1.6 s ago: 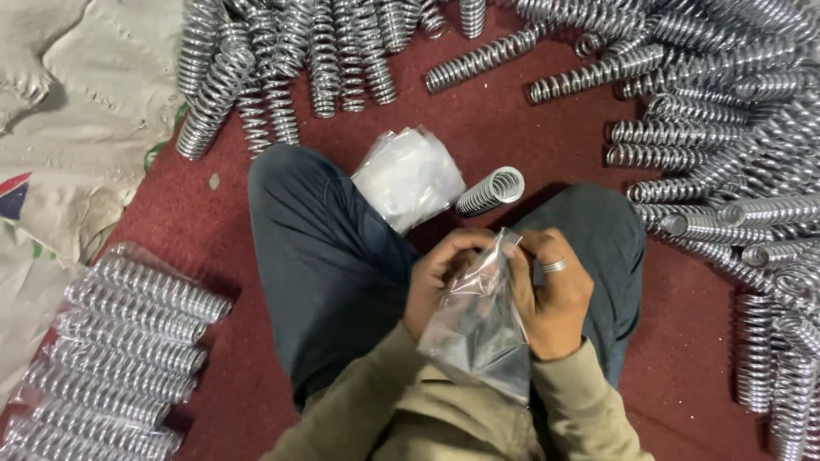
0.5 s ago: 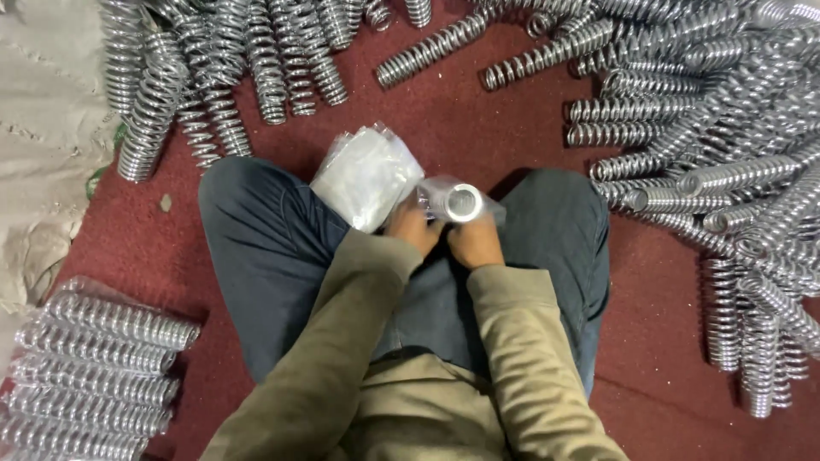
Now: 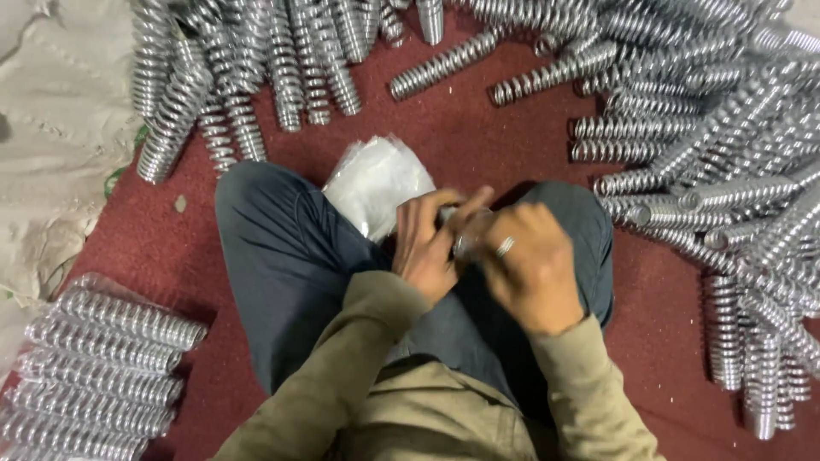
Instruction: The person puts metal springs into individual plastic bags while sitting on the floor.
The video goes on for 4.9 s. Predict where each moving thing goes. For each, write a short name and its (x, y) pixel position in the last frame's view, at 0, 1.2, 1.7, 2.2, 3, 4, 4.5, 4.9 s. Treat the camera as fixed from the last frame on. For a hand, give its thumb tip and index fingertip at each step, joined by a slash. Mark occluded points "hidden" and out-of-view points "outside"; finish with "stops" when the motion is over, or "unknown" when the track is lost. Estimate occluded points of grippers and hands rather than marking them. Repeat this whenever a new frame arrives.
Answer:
metal coil spring: (461, 230) (100, 292) (125, 275) stops
metal coil spring: (553, 74) (553, 74) (520, 65) (452, 166) (455, 183) (466, 160) (465, 226) (331, 177)
clear plastic bag: (464, 230) (100, 292) (125, 272) stops
clear plastic bag: hidden hidden (386, 186) (421, 139) (441, 272) (469, 158) (466, 226) (331, 177)
left hand: (486, 243)/(482, 193) (170, 306)/(171, 263) (384, 167)/(354, 138) (407, 113)/(417, 104) (432, 198)/(442, 209) (481, 212)/(457, 173) (516, 240)/(518, 212) (333, 184)/(346, 175)
right hand: (482, 239)/(484, 249) (485, 165)/(473, 148) (508, 83)/(500, 71) (430, 181)/(484, 112) (478, 216)/(479, 217) (472, 218)/(477, 196) (491, 224)/(508, 172) (517, 230)/(527, 187)

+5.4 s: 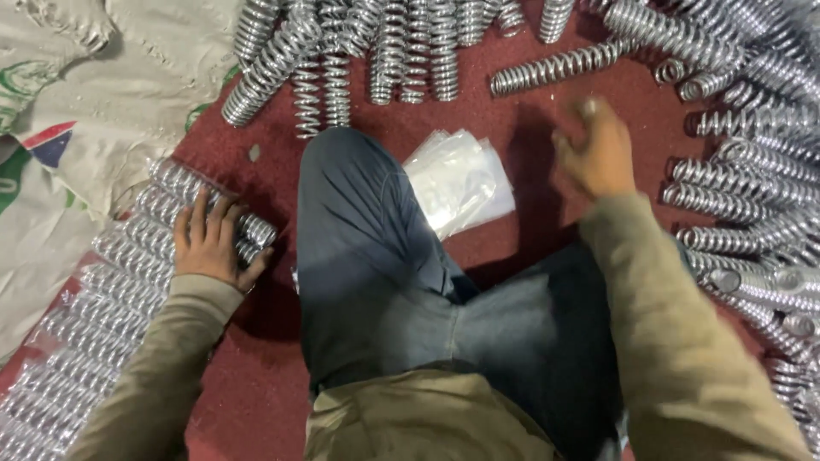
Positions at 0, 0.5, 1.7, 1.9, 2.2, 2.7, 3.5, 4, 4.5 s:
metal coil spring: (211, 205) (218, 173) stops
metal coil spring: (559, 68) (542, 103) (571, 191) (571, 191) (571, 191) (571, 191) (567, 187) (550, 230) (365, 148)
clear plastic bag: (211, 205) (218, 173) stops
clear plastic bag: hidden (457, 169) (568, 281) (552, 313) (536, 326) (546, 204) (573, 184) (554, 229) (366, 163)
left hand: (270, 249)/(241, 203) (430, 166)/(422, 140) (547, 230)/(549, 223) (564, 275)/(568, 250) (559, 252)/(558, 274) (528, 175)/(518, 172) (553, 238)/(542, 180) (564, 255)/(587, 242) (411, 169)/(404, 157)
right hand: (563, 137)/(566, 117) (537, 105)/(547, 84) (606, 227)/(604, 223) (632, 253)/(617, 254) (603, 275)/(591, 278) (558, 186)/(557, 183) (561, 231)/(562, 194) (583, 251)/(565, 203) (554, 274)/(558, 251)

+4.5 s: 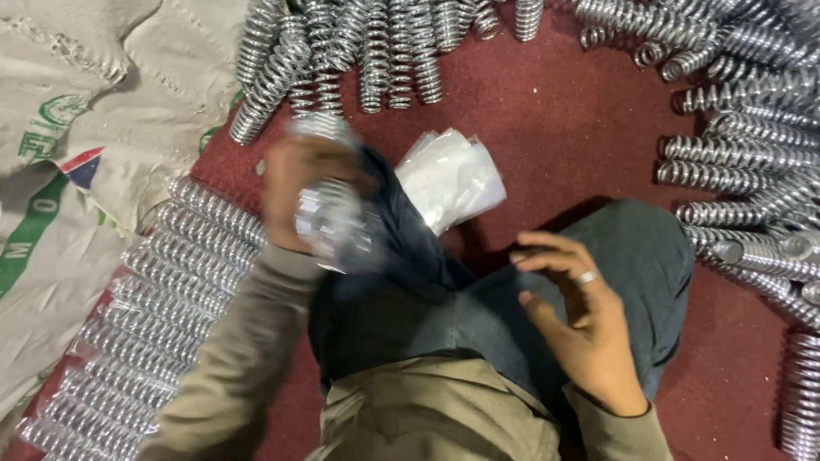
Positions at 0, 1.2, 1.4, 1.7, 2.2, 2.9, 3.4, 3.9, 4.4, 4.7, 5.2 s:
metal coil spring: (328, 186) (236, 202) stops
metal coil spring: (425, 54) (405, 46) (427, 66) (535, 202) (535, 230) (535, 230) (535, 230) (535, 230) (521, 216) (527, 233) (541, 274)
clear plastic bag: (331, 199) (236, 202) stops
clear plastic bag: hidden hidden hidden (450, 180) (496, 220) (491, 396) (445, 233) (483, 295) (507, 203) (523, 227) (534, 263)
left hand: (378, 200)/(373, 188) (368, 171)/(364, 153) (410, 158)/(404, 151) (429, 164)/(420, 138) (468, 188)/(480, 179) (510, 314)/(518, 327) (518, 191)/(515, 201) (522, 202)/(518, 206) (487, 211)/(485, 212) (512, 248)/(504, 203) (532, 306)/(525, 262)
right hand: (524, 293)/(522, 270) (393, 79)/(422, 52) (435, 97)/(437, 97) (488, 216)/(517, 175) (519, 233)/(587, 186) (583, 303)/(571, 314) (543, 210)/(542, 204) (564, 214)/(563, 213) (524, 223)/(531, 227) (530, 253)/(536, 222) (537, 285)/(530, 276)

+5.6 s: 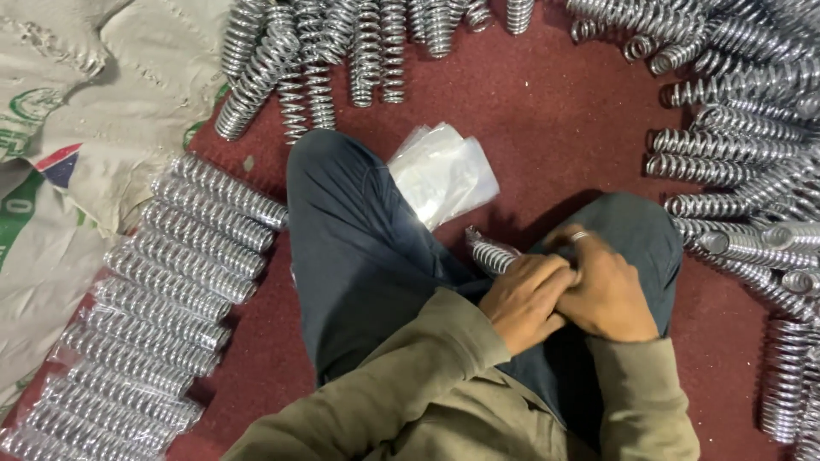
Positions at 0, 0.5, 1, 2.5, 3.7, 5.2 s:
metal coil spring: (512, 262) (220, 219) (137, 272) stops
metal coil spring: hidden hidden hidden (514, 202) (514, 202) (484, 225)
clear plastic bag: (510, 261) (220, 219) (137, 272) stops
clear plastic bag: hidden hidden hidden (508, 264) (496, 198) (478, 226)
left hand: (557, 311)/(574, 280) (288, 257)/(206, 233) (271, 271)/(217, 267) (470, 217)/(477, 218) (479, 165)/(480, 168) (487, 240)/(456, 203)
right hand: (566, 281)/(551, 250) (430, 306)/(414, 263) outside (535, 240)/(551, 229) (499, 185)/(506, 187) (512, 251)/(497, 216)

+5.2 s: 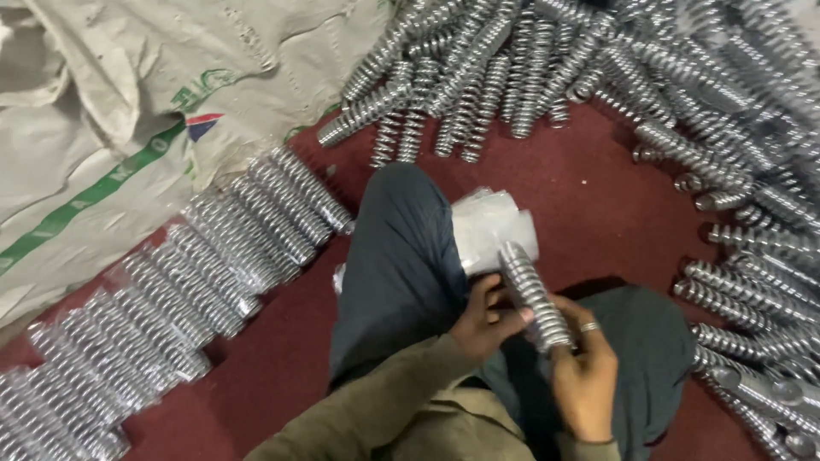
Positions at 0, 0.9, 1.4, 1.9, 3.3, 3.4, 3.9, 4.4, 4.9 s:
metal coil spring: (536, 301) (213, 261) stops
metal coil spring: (364, 113) (354, 115) (614, 217) (591, 278) (591, 278) (591, 278) (571, 271) (590, 283) (570, 310)
clear plastic bag: (536, 301) (213, 261) stops
clear plastic bag: hidden hidden hidden (548, 202) (585, 346) (601, 345) (589, 262) (596, 282) (571, 310)
left hand: (527, 315)/(505, 272) (385, 123)/(373, 81) (545, 168)/(541, 156) (521, 165)/(536, 163) (581, 270)/(575, 288) (581, 251)/(576, 262) (547, 281)/(556, 251) (571, 348)/(564, 282) (613, 388)/(623, 321)
right hand: (551, 333)/(546, 297) (493, 344)/(487, 317) (569, 225)/(596, 202) (574, 224)/(625, 197) (624, 307)/(620, 310) (621, 271)/(614, 272) (573, 293)/(577, 276) (591, 322)/(590, 295) (608, 342)/(608, 310)

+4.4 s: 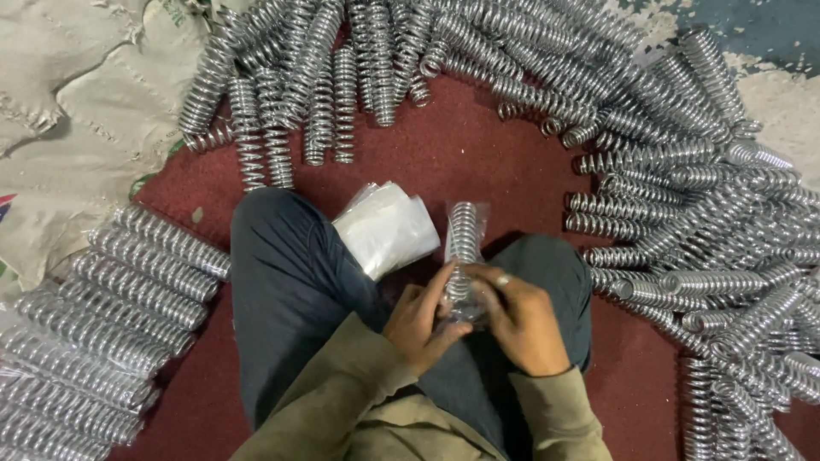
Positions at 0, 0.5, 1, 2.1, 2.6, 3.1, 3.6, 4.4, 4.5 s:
metal coil spring: (463, 256) (457, 286) (147, 260) (139, 292) stops
metal coil spring: (277, 136) (277, 136) (277, 136) (480, 216) (491, 228) stops
clear plastic bag: (465, 254) (457, 286) (146, 260) (139, 292) stops
clear plastic bag: hidden hidden hidden (396, 215) (444, 195) (483, 361) (466, 322) (487, 257) (480, 239)
left hand: (470, 319)/(449, 260) (511, 343)/(502, 279) (204, 285)/(119, 242) (392, 197)/(375, 174) (424, 168)/(431, 164) (484, 294)/(489, 279) (472, 233)/(477, 239) (463, 239)/(463, 238) (455, 239)/(456, 234)
right hand: (475, 291)/(468, 266) (501, 301)/(496, 270) (377, 347)/(363, 301) (453, 211)/(470, 198) (451, 195)/(483, 167) (517, 282)/(521, 285) (507, 251)/(504, 254) (497, 208)/(491, 209) (495, 220)/(487, 215)

